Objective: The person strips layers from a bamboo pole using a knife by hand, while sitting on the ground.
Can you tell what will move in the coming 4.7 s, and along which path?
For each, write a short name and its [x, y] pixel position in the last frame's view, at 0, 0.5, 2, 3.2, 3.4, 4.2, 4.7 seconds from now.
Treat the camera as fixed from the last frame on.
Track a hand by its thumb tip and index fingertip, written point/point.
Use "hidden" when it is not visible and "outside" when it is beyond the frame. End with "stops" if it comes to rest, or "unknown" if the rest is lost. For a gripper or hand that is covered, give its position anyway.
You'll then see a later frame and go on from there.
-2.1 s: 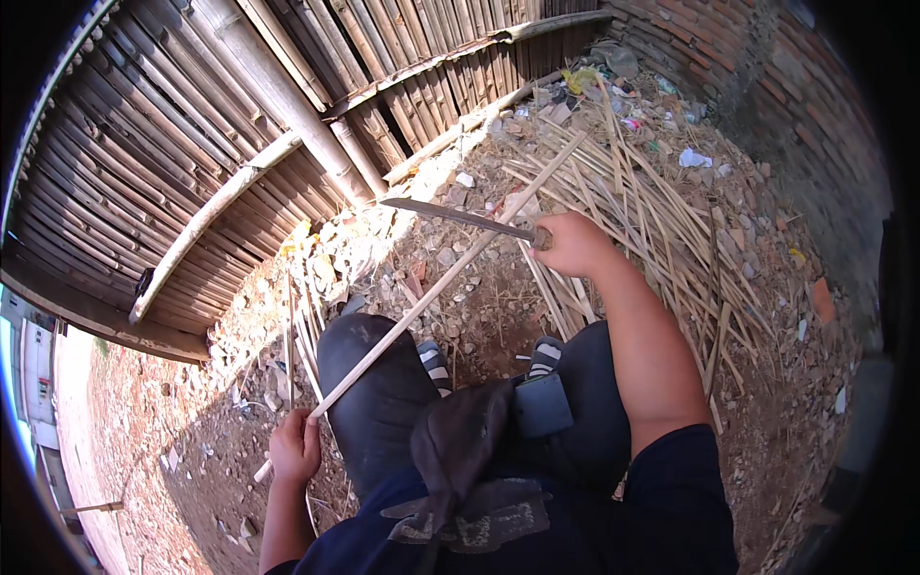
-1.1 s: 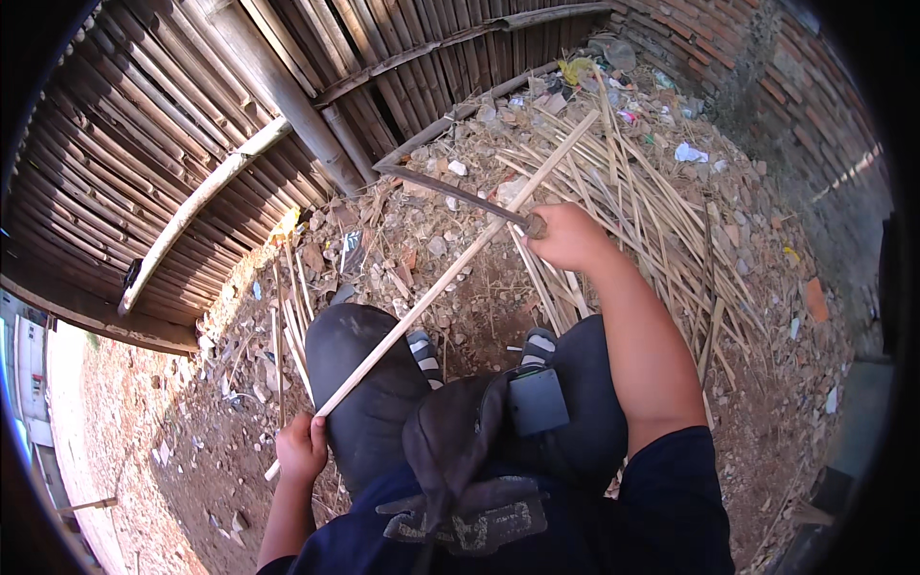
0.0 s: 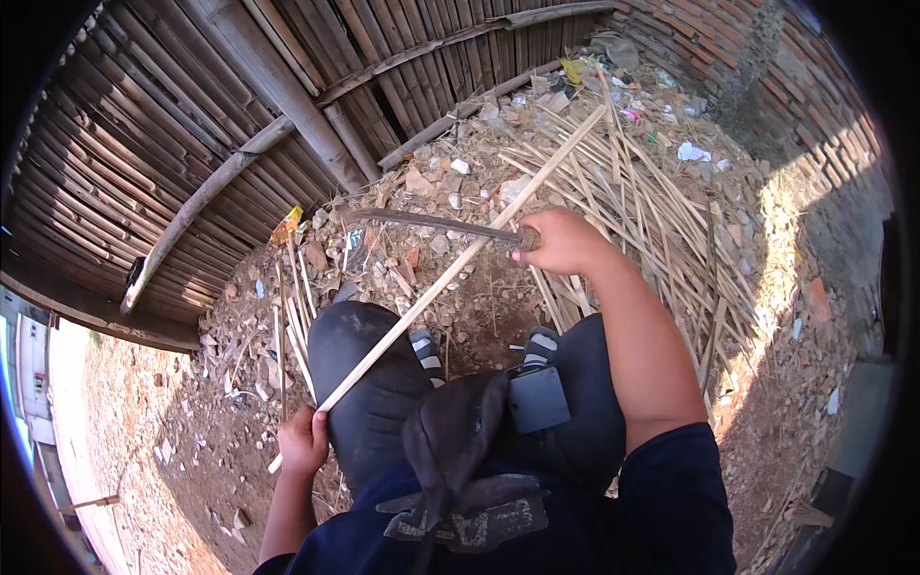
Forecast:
long dark knife: [448, 224] [451, 213] [452, 221] [474, 188] [459, 212] [473, 192] [448, 222]
right hand: [519, 259]/[526, 235] [523, 254]/[529, 233] [522, 257]/[527, 235] [532, 243]/[536, 221] [527, 251]/[532, 226] [531, 245]/[532, 224] [521, 258]/[517, 234]

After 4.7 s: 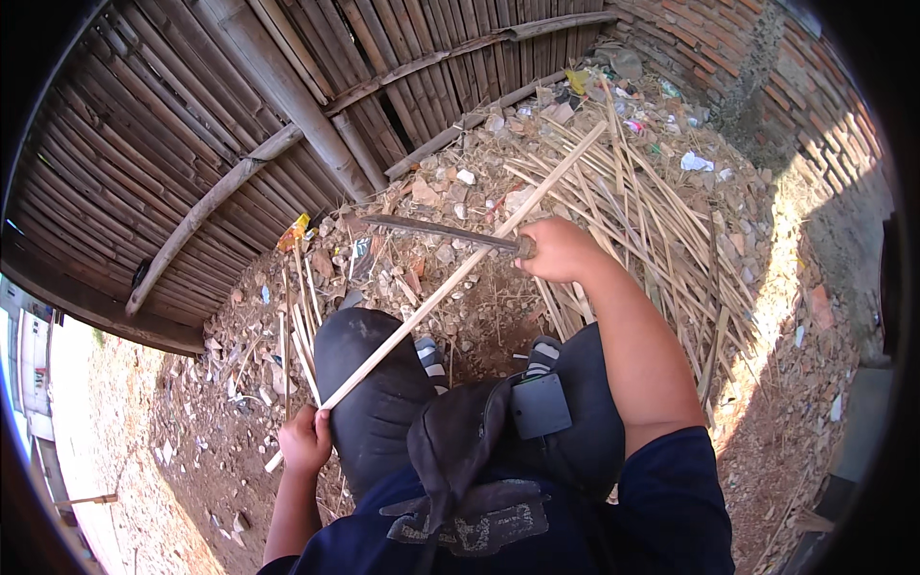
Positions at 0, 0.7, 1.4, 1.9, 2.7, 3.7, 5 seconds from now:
long dark knife: [453, 231] [462, 214] [473, 211] [475, 205] [482, 194] [452, 223] [448, 214]
right hand: [524, 268]/[520, 244] [529, 259]/[531, 232] [534, 258]/[541, 235] [534, 257]/[540, 233] [540, 253]/[545, 228] [522, 264]/[525, 249] [516, 266]/[525, 252]

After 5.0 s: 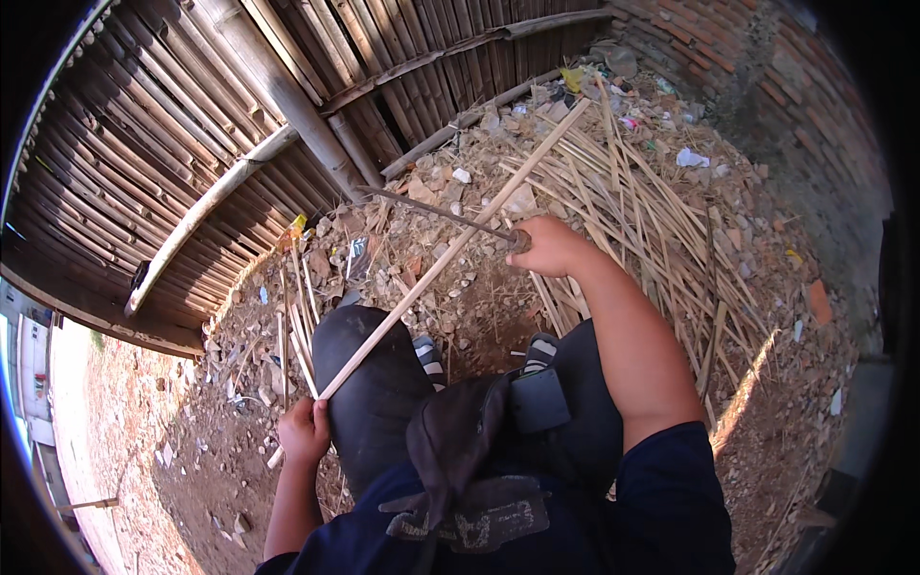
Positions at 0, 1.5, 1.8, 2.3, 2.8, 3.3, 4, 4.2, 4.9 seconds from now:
long dark knife: [443, 213] [447, 217] [449, 217] [441, 215] [451, 207] [478, 212] [445, 234] [496, 178] [549, 126]
long pale bamboo strip: [424, 282] [427, 281] [429, 277] [432, 270] [430, 282] [428, 293] [428, 289] [426, 294] [446, 289]
right hand: [511, 263]/[519, 249] [514, 261]/[519, 248] [515, 260]/[521, 249] [515, 258]/[518, 241] [516, 254]/[520, 231] [540, 257]/[544, 238] [527, 259]/[528, 240] [539, 229]/[544, 214] [529, 198]/[541, 204]

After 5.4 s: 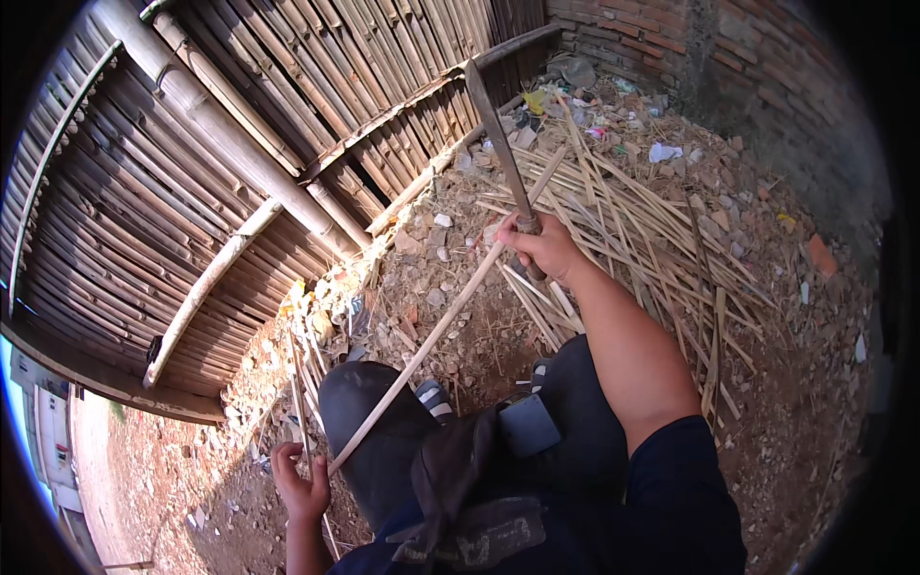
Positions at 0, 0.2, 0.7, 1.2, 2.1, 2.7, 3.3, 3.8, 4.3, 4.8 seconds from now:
long dark knife: [505, 154] [491, 159] [487, 161] [485, 163] [439, 188] [419, 274] [416, 308] stops
long pale bamboo strip: [438, 329] [437, 332] [448, 320] [445, 323] [433, 336] [415, 342] [406, 370] stops
left hand: [323, 459]/[302, 451] [311, 453]/[250, 403] [163, 475]/[112, 529] outside [359, 469]/[340, 464] [359, 472]/[348, 482] [352, 467]/[346, 482] stops
right hand: [499, 234]/[505, 235] [495, 239]/[502, 240] [495, 243]/[503, 246] [495, 243]/[501, 245] [477, 264]/[481, 258] [486, 299]/[488, 274] [484, 317]/[487, 296] stops

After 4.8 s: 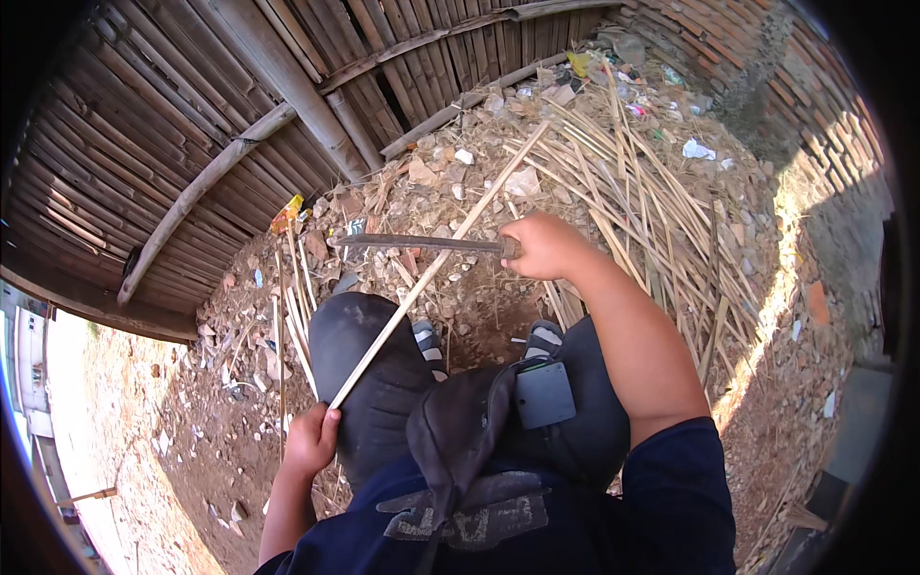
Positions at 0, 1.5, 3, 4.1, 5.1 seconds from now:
long dark knife: [428, 241] [429, 240] [447, 205] [459, 197] [449, 209]
right hand: [513, 265]/[509, 243] [506, 264]/[510, 237] [513, 248]/[517, 229] [522, 242]/[527, 227] [516, 250]/[518, 231]

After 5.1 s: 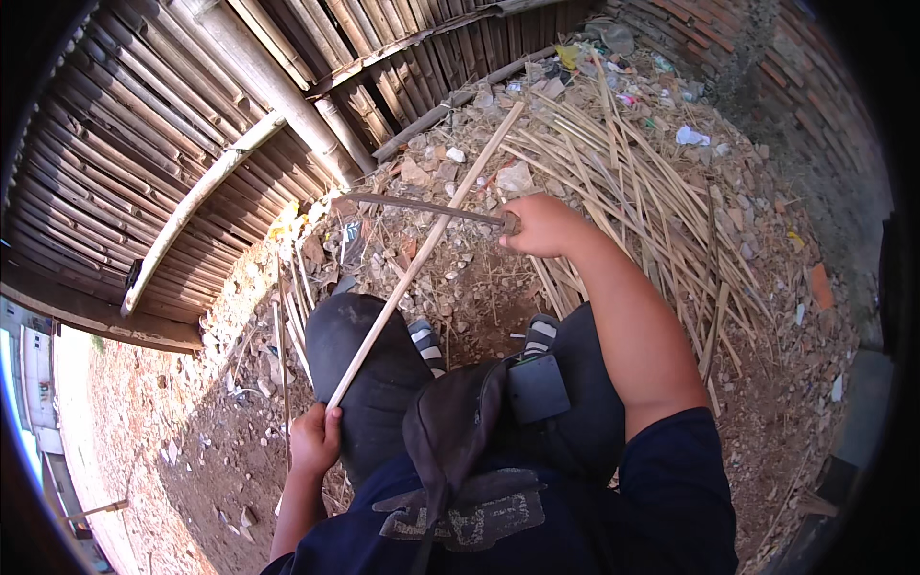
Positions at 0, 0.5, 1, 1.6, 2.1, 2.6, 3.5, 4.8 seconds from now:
long dark knife: [434, 208] [425, 215] [440, 201] [440, 199] [439, 198] [439, 198] [437, 202] [453, 184]
right hand: [503, 245]/[505, 226] [498, 249]/[501, 233] [507, 241]/[511, 220] [506, 240]/[509, 219] [506, 241]/[511, 221] [506, 242]/[508, 219] [507, 240]/[512, 219] [515, 234]/[521, 211]

